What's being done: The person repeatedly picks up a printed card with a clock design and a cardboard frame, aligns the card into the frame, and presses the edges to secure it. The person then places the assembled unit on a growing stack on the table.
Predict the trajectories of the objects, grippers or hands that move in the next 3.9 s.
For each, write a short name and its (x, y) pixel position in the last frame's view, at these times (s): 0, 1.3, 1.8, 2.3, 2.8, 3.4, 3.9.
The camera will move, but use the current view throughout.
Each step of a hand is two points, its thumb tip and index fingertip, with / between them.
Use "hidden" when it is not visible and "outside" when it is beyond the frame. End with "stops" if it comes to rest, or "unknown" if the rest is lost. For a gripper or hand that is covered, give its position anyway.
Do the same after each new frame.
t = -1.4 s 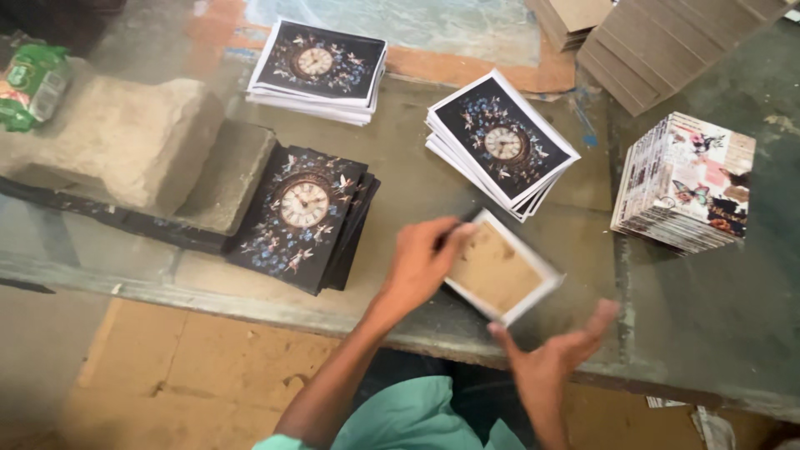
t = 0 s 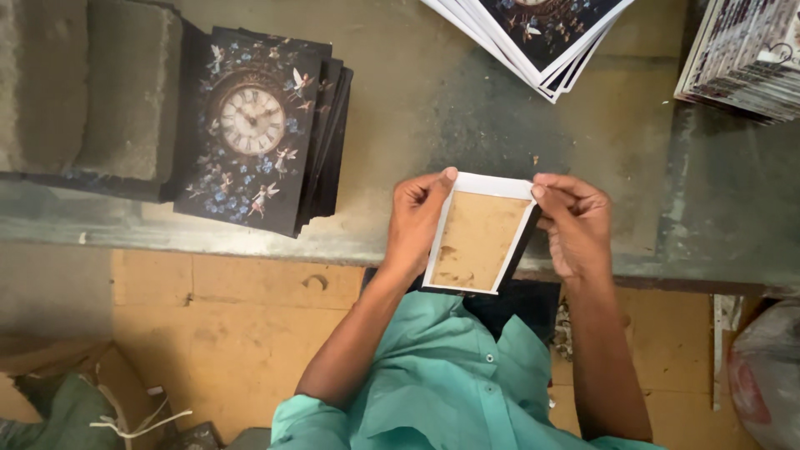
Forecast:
clock-print card with cardboard backing: (479, 238) (460, 253) (457, 254) (452, 243) (447, 256) (449, 291) (236, 172)
left hand: (451, 170)/(466, 194) (458, 235)/(469, 203) (479, 125)/(488, 103) (564, 160)/(603, 133) (510, 192)/(487, 167) (433, 309)/(444, 288) (367, 195)/(363, 158)
right hand: (538, 189)/(540, 178) (479, 247)/(490, 181) (472, 255)/(473, 215) (465, 240)/(579, 182) (453, 283)/(533, 213) (576, 207)/(631, 182) (576, 204)/(629, 179)

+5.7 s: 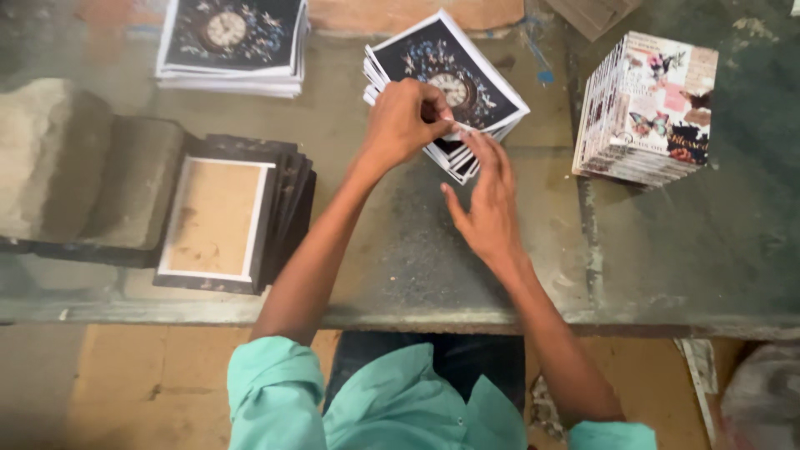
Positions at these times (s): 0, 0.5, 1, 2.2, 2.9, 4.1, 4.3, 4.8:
clock-print card with cardboard backing: (448, 81) (482, 70) (451, 312) (421, 269) (449, 311) (435, 267) (442, 262) (445, 266)
left hand: (450, 127)/(443, 121) (482, 68)/(470, 59) (405, 233)/(415, 211) (371, 269)/(377, 244) (392, 292)/(414, 229) (440, 275)/(444, 229) (373, 258)/(360, 216) (407, 260)/(398, 218)
right hand: (448, 190)/(479, 140) (444, 182)/(492, 140) (491, 308)/(493, 284) (456, 285)/(498, 235) (497, 315)/(491, 296) (443, 295)/(477, 241) (471, 279)/(521, 227) (471, 284)/(525, 229)

